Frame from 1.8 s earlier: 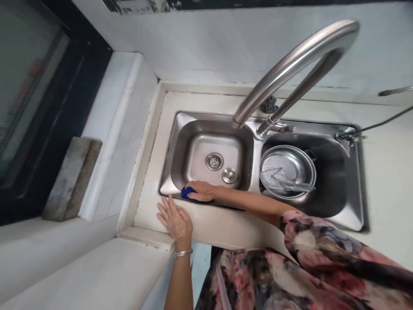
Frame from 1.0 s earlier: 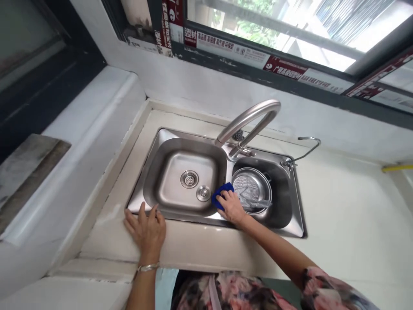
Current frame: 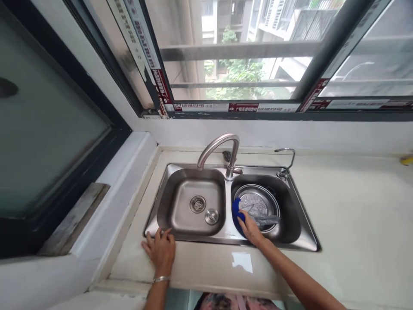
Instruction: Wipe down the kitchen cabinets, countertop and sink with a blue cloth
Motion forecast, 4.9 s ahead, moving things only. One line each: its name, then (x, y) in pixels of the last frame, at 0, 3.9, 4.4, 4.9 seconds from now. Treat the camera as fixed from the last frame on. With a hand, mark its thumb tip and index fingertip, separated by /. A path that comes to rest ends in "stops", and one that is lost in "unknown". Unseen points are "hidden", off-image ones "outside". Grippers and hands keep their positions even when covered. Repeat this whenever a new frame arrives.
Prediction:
right hand: (239, 218)/(237, 212) (280, 258)/(279, 256) (281, 259)/(279, 255) (279, 255)/(277, 250)

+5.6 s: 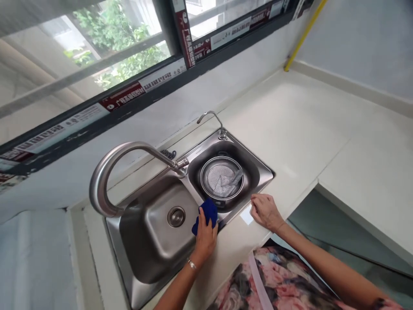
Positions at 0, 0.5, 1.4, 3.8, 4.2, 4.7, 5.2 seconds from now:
blue cloth: (207, 214) (190, 179) (208, 204) hidden (271, 145) (249, 124) (252, 129)
left hand: (216, 224)/(212, 214) (197, 188)/(191, 177) (210, 213)/(211, 203) unknown
right hand: (255, 206)/(251, 204) (254, 206)/(250, 203) (274, 194)/(269, 190) (297, 171)/(294, 163) stops

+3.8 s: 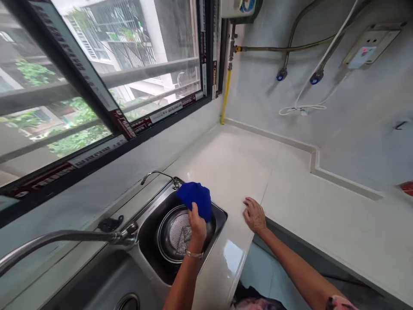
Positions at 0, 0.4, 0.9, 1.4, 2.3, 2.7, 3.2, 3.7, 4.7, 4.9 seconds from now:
blue cloth: hidden (221, 190) (201, 173) (204, 177) (226, 215) (205, 201) (197, 190) (222, 213) (199, 236) (214, 226)

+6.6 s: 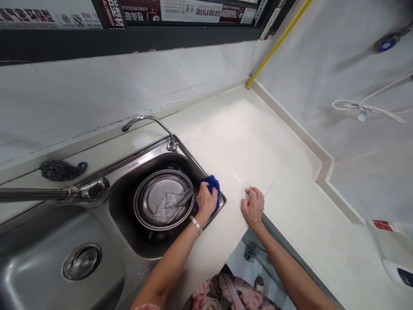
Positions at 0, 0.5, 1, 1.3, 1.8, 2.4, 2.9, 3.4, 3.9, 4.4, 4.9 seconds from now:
blue cloth: (212, 189) (192, 166) (188, 161) (198, 175) (206, 213) (155, 256) (205, 214) (198, 188) (213, 212) (152, 239) (155, 252)
left hand: (212, 188)/(209, 185) (186, 156)/(185, 158) (182, 150)/(179, 150) (198, 171)/(197, 171) (206, 219)/(207, 218) (159, 268)/(161, 267) (205, 219)/(208, 218) (201, 184)/(200, 180) (208, 215)/(212, 216) (171, 234)/(172, 236) unknown

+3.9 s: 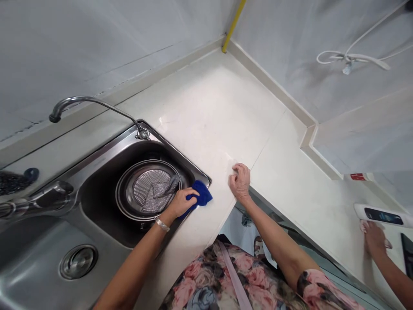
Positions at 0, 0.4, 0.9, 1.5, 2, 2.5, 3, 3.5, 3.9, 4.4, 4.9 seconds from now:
blue cloth: (199, 195) (139, 232) (144, 242) (151, 255) (109, 240) (74, 221) (128, 265) (138, 265) (187, 200) (193, 179) (196, 180)
left hand: (194, 199)/(199, 199) (158, 224)/(160, 225) unknown

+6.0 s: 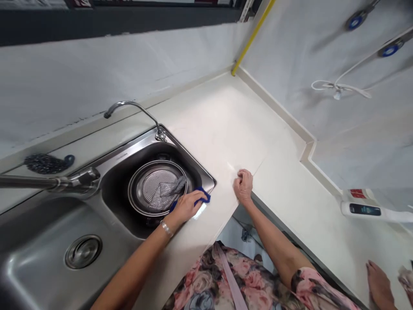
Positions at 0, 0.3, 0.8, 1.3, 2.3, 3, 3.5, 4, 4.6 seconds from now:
blue cloth: (197, 197) (175, 221) (203, 211) (214, 198) (195, 210) (195, 228) (198, 241) (176, 226) (131, 140)
left hand: (200, 201)/(207, 200) (180, 220)/(186, 216) (195, 198)/(188, 189) (208, 197)/(188, 186) (184, 210)/(180, 202) (198, 240)/(174, 215) (190, 243)/(189, 238) (127, 267)/(103, 263) (123, 233)/(103, 241)
right hand: (240, 180)/(238, 176) (239, 180)/(237, 176) (222, 194)/(215, 189) (218, 197)/(220, 207) (202, 206)/(199, 210) (198, 234)/(187, 208) (196, 216)/(191, 231) (168, 205)/(172, 213) (121, 152)/(118, 143)

